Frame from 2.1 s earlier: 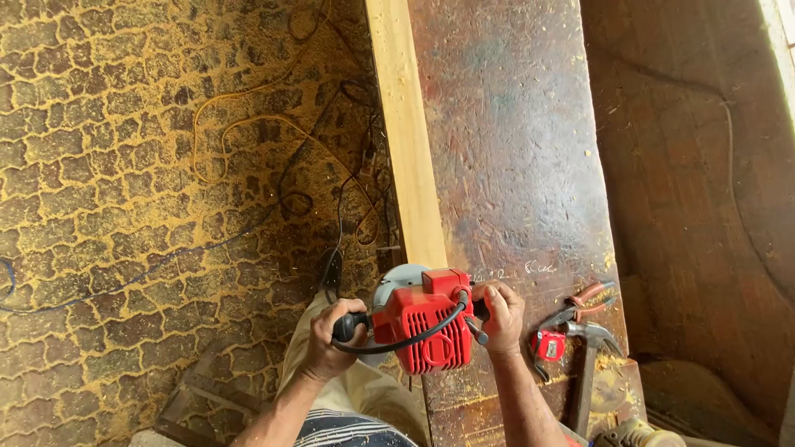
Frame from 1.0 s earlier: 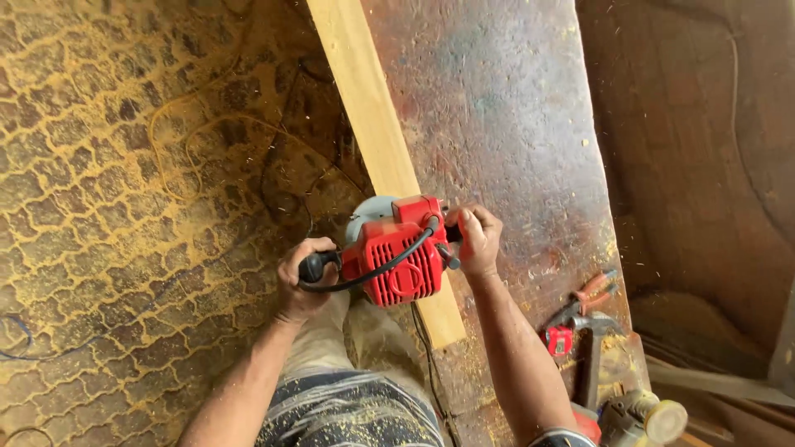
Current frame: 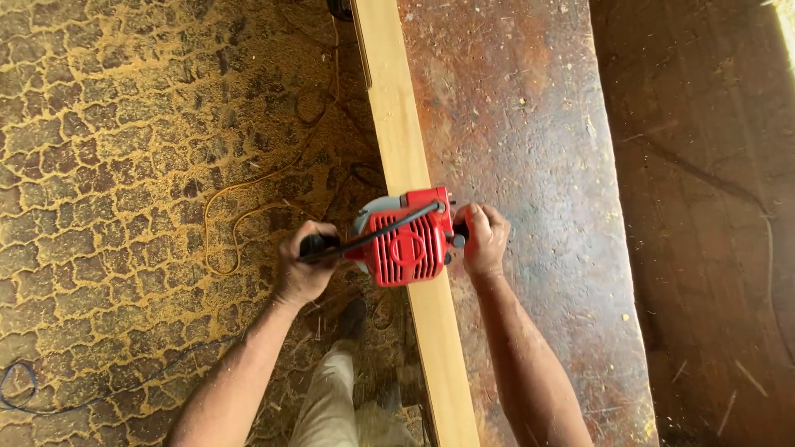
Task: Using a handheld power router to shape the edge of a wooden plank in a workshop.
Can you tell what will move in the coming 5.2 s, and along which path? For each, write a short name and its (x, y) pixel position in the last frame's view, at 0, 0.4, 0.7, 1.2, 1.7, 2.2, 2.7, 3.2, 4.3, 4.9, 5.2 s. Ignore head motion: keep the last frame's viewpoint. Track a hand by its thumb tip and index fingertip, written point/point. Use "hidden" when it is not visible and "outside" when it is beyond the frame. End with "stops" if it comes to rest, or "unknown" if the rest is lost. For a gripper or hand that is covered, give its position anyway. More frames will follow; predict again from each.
red power router: (400, 241) (378, 98) (367, 64) (352, 194) outside outside outside (439, 355) (385, 54) (379, 4) (383, 9)
left hand: (339, 244)/(332, 242) (313, 107)/(304, 110) (303, 79)/(304, 81) (276, 187)/(274, 195) outside/(362, 441) outside outside (368, 360)/(368, 343) (313, 60)/(302, 63) outside outside
right hand: (472, 207)/(459, 221) (453, 61)/(441, 85) (436, 27)/(427, 54) (436, 190)/(440, 196) (489, 404)/(495, 402) outside outside (497, 321)/(502, 319) (452, 52)/(451, 52) outside outside

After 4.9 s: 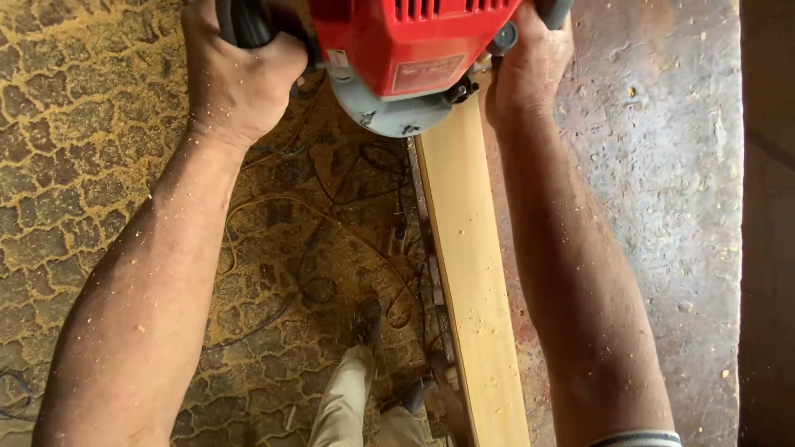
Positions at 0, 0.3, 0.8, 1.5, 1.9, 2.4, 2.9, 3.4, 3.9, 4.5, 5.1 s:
red power router: (407, 52) (414, 70) (422, 117) (429, 259) (433, 333) (433, 388) outside outside outside outside (467, 387)
left hand: (279, 42)/(283, 45) (289, 65)/(300, 40) (296, 147)/(285, 154) (326, 301)/(318, 295) (335, 374)/(326, 359) (343, 434)/(342, 421) outside outside outside outside (378, 444)/(371, 438)
right hand: outside (519, 25)/outside (506, 93)/(512, 72) (507, 232)/(518, 224) (512, 300)/(522, 286) (511, 350)/(520, 340) (527, 409)/(537, 408) outside outside outside (538, 347)/(545, 339)

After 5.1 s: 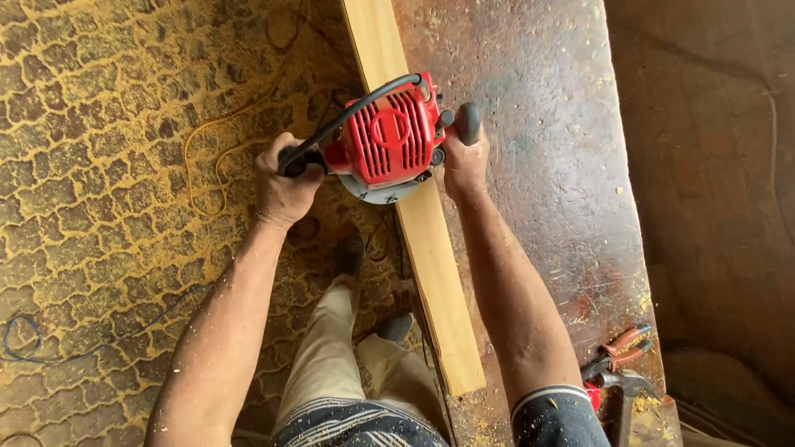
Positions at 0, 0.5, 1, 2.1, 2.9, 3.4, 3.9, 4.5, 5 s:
red power router: (388, 139) (392, 160) (395, 199) (418, 298) (445, 362) (374, 124) outside outside outside
left hand: (316, 161)/(311, 158) (325, 179)/(319, 175) (330, 219)/(328, 209) (353, 308)/(352, 298) (382, 374)/(380, 356) (306, 136)/(299, 131) outside outside outside
right hand: (445, 125)/(451, 121) (447, 140)/(454, 134) (451, 174)/(459, 170) (467, 265)/(476, 259) (488, 329)/(494, 322) (424, 106)/(429, 109) outside outside outside

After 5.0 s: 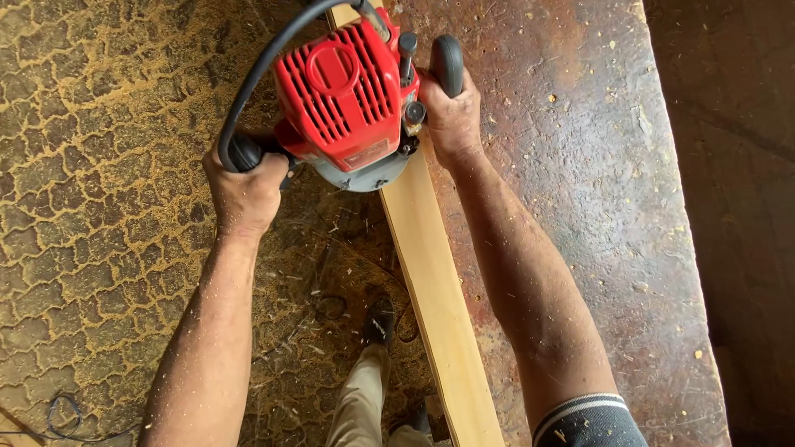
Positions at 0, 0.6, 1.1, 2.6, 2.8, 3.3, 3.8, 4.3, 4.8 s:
red power router: (348, 106) (368, 183) (392, 242) (337, 51) (332, 45) (335, 60) (364, 126) (396, 266) (427, 369)
left hand: (277, 154)/(279, 155) (298, 230)/(300, 223) (320, 284)/(315, 285) (236, 49)/(240, 47) (239, 40)/(249, 46) (240, 59)/(239, 62) (278, 161)/(281, 160) (329, 317)/(332, 304) (364, 411)/(356, 405)
right hand: (422, 77)/(424, 69) (438, 152)/(442, 145) (459, 209)/(462, 196) outside unknown

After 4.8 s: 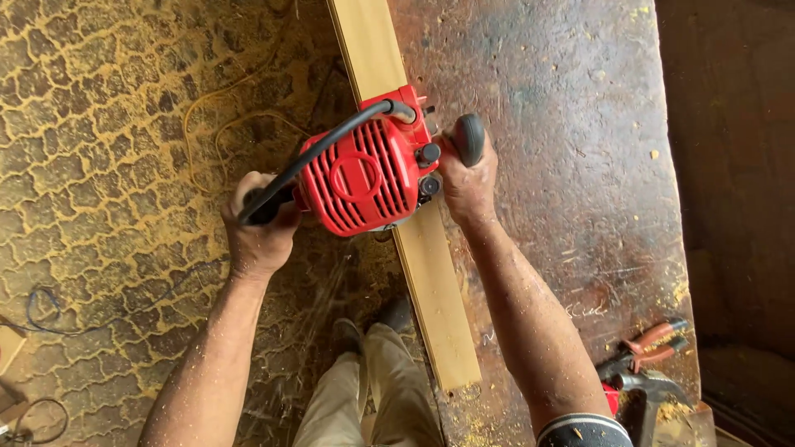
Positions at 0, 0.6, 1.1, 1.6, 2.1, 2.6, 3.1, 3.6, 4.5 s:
red power router: (363, 171) (406, 230) (443, 318) (428, 325) (420, 292) (413, 303) (385, 291) (390, 203) (393, 259)
left hand: (294, 202)/(287, 198) (319, 241)/(314, 234) (359, 328)/(353, 313) (343, 332)/(341, 318) (330, 301)/(329, 287) (336, 310)/(332, 297) (323, 304)/(312, 283) (303, 226)/(296, 221) (316, 273)/(312, 265)
right hand: (437, 142)/(448, 140) (458, 199)/(475, 195) (491, 278)/(494, 271) (492, 290)/(495, 281) (487, 301)/(485, 292) (415, 343)/(457, 314) (474, 338)/(495, 312) (516, 217)/(505, 199) (497, 227)/(468, 218)

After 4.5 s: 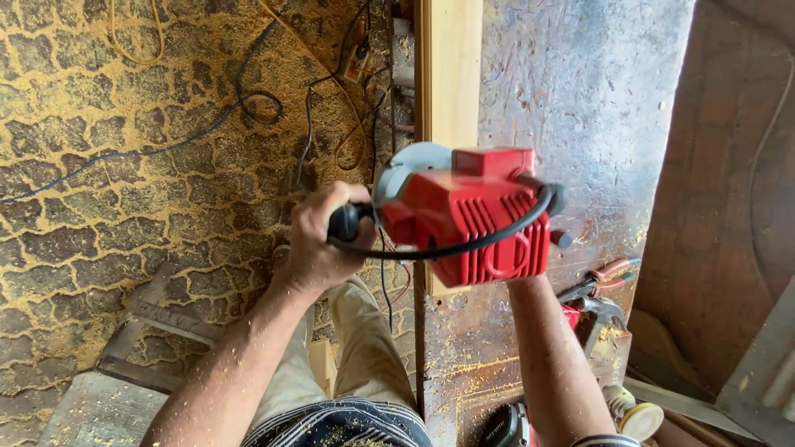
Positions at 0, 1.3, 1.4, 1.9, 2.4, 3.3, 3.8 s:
red power router: (466, 217) (453, 362) (453, 368) (461, 358) (459, 325) (429, 337) (466, 369)
left hand: (364, 217)/(364, 207) (378, 348)/(376, 333) (378, 354)/(376, 341) (383, 351)/(383, 347) (398, 324)/(381, 327) (344, 310)/(345, 302) (392, 348)/(389, 344)
right hand: (535, 199)/(507, 184) (492, 333)/(489, 324) (494, 331)/(493, 323) (516, 320)/(525, 302) (516, 301)/(511, 291) (496, 309)/(491, 304) (515, 363)/(525, 346)

